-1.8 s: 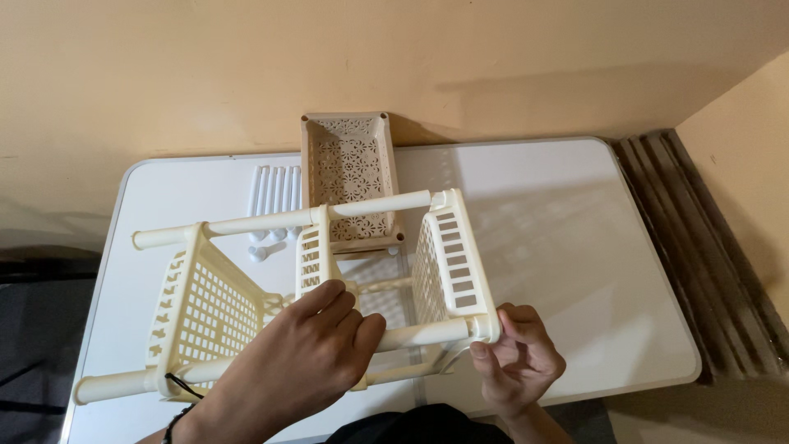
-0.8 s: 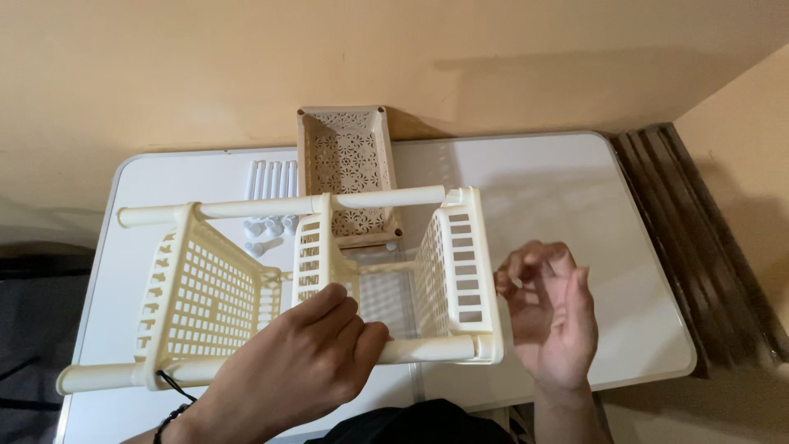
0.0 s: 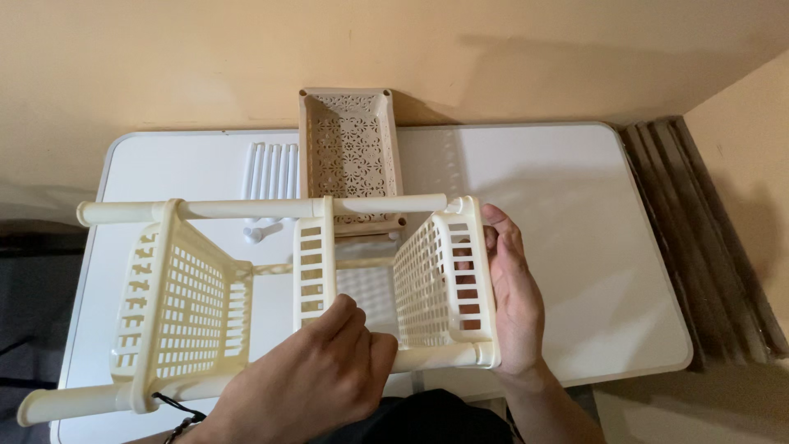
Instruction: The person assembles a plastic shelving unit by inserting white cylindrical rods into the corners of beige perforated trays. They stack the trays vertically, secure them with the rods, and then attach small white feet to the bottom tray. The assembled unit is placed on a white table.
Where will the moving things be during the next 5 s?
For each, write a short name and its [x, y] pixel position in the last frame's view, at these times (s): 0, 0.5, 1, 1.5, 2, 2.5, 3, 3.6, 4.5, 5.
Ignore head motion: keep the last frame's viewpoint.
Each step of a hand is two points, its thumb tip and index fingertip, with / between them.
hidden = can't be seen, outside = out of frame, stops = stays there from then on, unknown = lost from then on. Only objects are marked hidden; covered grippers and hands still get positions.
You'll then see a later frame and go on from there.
cream three-tier plastic rack: [314, 290] [319, 294] [343, 330] [351, 344] [350, 343] [345, 342] [328, 314] [301, 264] [367, 185] [391, 180]
left hand: [353, 355]/[335, 358] [368, 366]/[345, 360] [404, 431]/[378, 399] [369, 328]/[424, 265] [388, 331]/[386, 286] [372, 330]/[338, 330] [386, 369]/[341, 362] [382, 368]/[316, 366] [342, 356]/[319, 335] [347, 319]/[339, 294]
right hand: [510, 241]/[478, 211] [477, 257]/[481, 212] [490, 303]/[500, 242] [488, 331]/[500, 276] [480, 329]/[495, 268] [477, 340]/[487, 284] [536, 308]/[495, 289] [508, 275]/[497, 255] [556, 224]/[488, 212] [579, 271]/[505, 258]

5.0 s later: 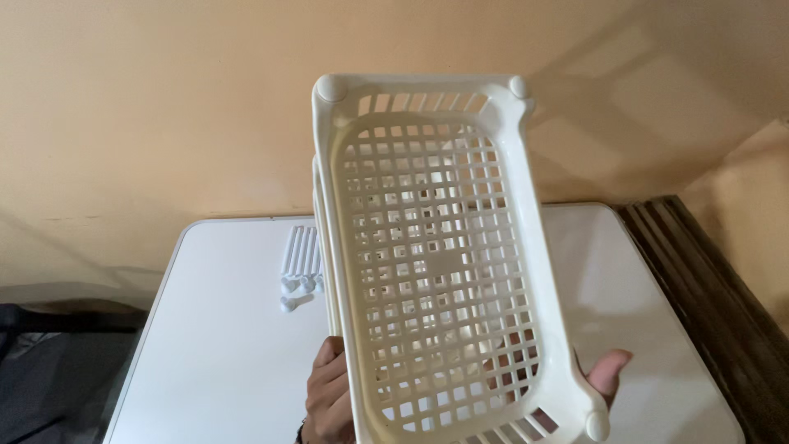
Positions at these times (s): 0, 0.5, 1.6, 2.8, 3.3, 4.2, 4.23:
cream three-tier plastic rack: [432, 265] [542, 240] [593, 188] [612, 127] [506, 208] stops
left hand: [395, 393]/[387, 368] [460, 346]/[455, 324] [446, 232]/[443, 231] [480, 209]/[474, 189] [481, 213]/[459, 192] [330, 295]/[328, 297] [331, 296]/[329, 298]
right hand: [612, 349]/[538, 333] [670, 373]/[590, 358] [596, 262]/[539, 271] [611, 193]/[621, 184] [620, 213]/[629, 206] [422, 287]/[423, 287] [422, 288]/[423, 288]

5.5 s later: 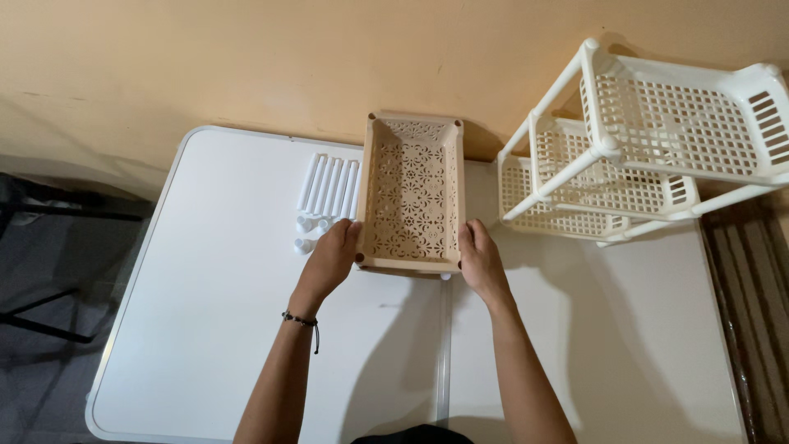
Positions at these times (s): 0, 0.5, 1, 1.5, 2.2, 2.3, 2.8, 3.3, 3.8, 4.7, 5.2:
beige perforated tray: [413, 192] [415, 191] [401, 187] [354, 221] [366, 243] [373, 244] [303, 260] [337, 234] [367, 273] [433, 320] [357, 343]
beige perforated tray: hidden hidden hidden [406, 174] [414, 190] [437, 205] [418, 198] [408, 191] [396, 186] stops
left hand: [359, 222]/[361, 240] [358, 225]/[361, 235] [343, 217]/[339, 212] [335, 188]/[328, 187] [348, 206]/[337, 183] [353, 206]/[345, 189] [322, 236]/[310, 214] [308, 213]/[302, 220] [359, 252]/[347, 224] [308, 283]/[347, 272] [249, 352]/[268, 300]
right hand: [462, 226]/[458, 240] [463, 228]/[460, 240] [448, 254]/[448, 247] [411, 302]/[423, 293] [446, 273]/[464, 270] [452, 265]/[469, 264] [460, 209]/[462, 209] [439, 198]/[437, 202] [459, 333]/[441, 293] [535, 298]/[526, 271] [492, 262]/[468, 246]

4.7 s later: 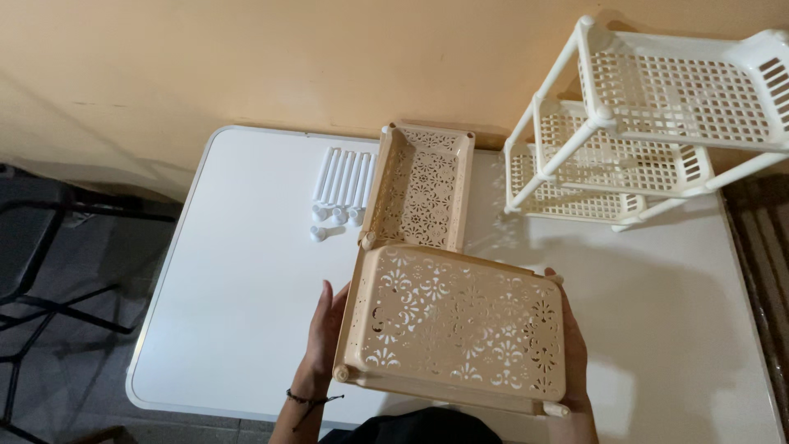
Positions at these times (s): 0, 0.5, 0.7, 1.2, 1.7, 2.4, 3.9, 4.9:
beige perforated tray: [454, 327] [383, 351] [351, 357] [320, 363] [350, 355] [499, 304] [517, 351] [511, 345]
small white plastic foot: [357, 216] [357, 216] [357, 216] [359, 228] [370, 197] [600, 181] [518, 288] [514, 286]
left hand: [329, 290]/[367, 278] [274, 358]/[291, 307] [237, 373]/[248, 328] [208, 389]/[211, 340] [241, 375]/[247, 317] [385, 318]/[364, 230] [512, 387]/[471, 267] [512, 384]/[466, 264]
right hand: [558, 304]/[548, 276] [512, 267]/[488, 252] [449, 230]/[446, 224] [359, 233]/[368, 219] [367, 205]/[373, 195] [585, 206]/[563, 162] [522, 333]/[544, 263] [529, 305]/[540, 273]

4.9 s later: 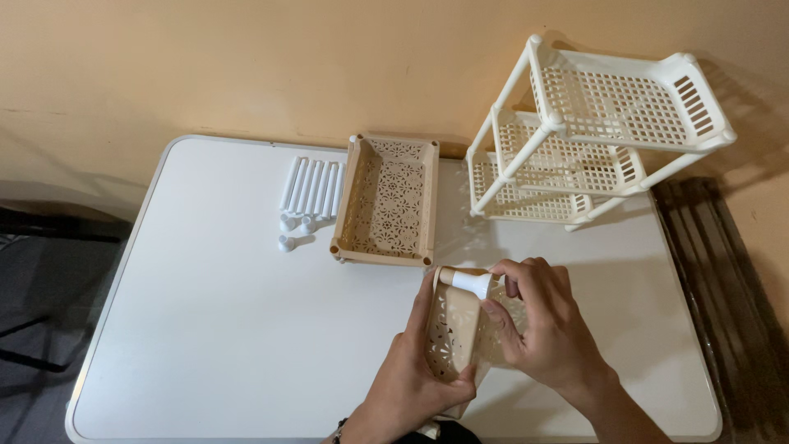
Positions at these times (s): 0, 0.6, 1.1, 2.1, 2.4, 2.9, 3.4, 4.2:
beige perforated tray: [471, 339] [471, 341] [455, 329] [446, 319] [457, 309] [500, 303] [458, 313] [399, 371]
small white plastic foot: [472, 284] [479, 287] [394, 261] [378, 227] [403, 210] [555, 216] [537, 266] outside
small white plastic foot: [292, 243] [292, 243] [292, 243] [280, 244] [278, 247] [336, 293] [330, 263] [426, 263]
left hand: [472, 376]/[428, 265] [477, 383]/[435, 270] [403, 351]/[373, 261] [289, 247]/[273, 237] [287, 244]/[278, 240] [312, 285]/[353, 286] [324, 266]/[352, 266] [417, 253]/[421, 272]
right hand: [486, 302]/[496, 272] [489, 304]/[498, 276] [590, 279]/[592, 258] [532, 327]/[509, 322] [536, 330]/[514, 325] [558, 349]/[536, 309] [539, 371]/[511, 336] [463, 355]/[449, 315]

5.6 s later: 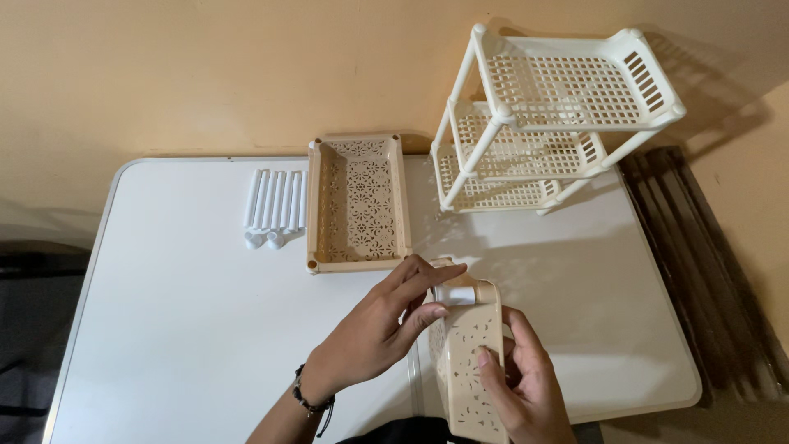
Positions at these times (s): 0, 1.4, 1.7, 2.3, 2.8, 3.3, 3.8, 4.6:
beige perforated tray: [469, 358] [468, 355] [468, 356] [518, 346] [506, 339] [475, 339] [474, 343] [462, 336]
small white plastic foot: [456, 296] [454, 291] [455, 291] [574, 302] hidden hidden hidden hidden
left hand: [445, 310]/[459, 265] [448, 310]/[444, 279] [448, 312]/[446, 270] [394, 289]/[385, 278] [429, 277]/[450, 244] [432, 282]/[449, 234] [275, 219]/[270, 210] [277, 236]/[264, 233]
right hand: [480, 353]/[479, 311] [475, 349]/[475, 310] [475, 346]/[476, 309] [586, 357]/[577, 310] [606, 411]/[557, 341] [505, 338]/[492, 308] [493, 335]/[494, 301] [483, 339]/[483, 308]

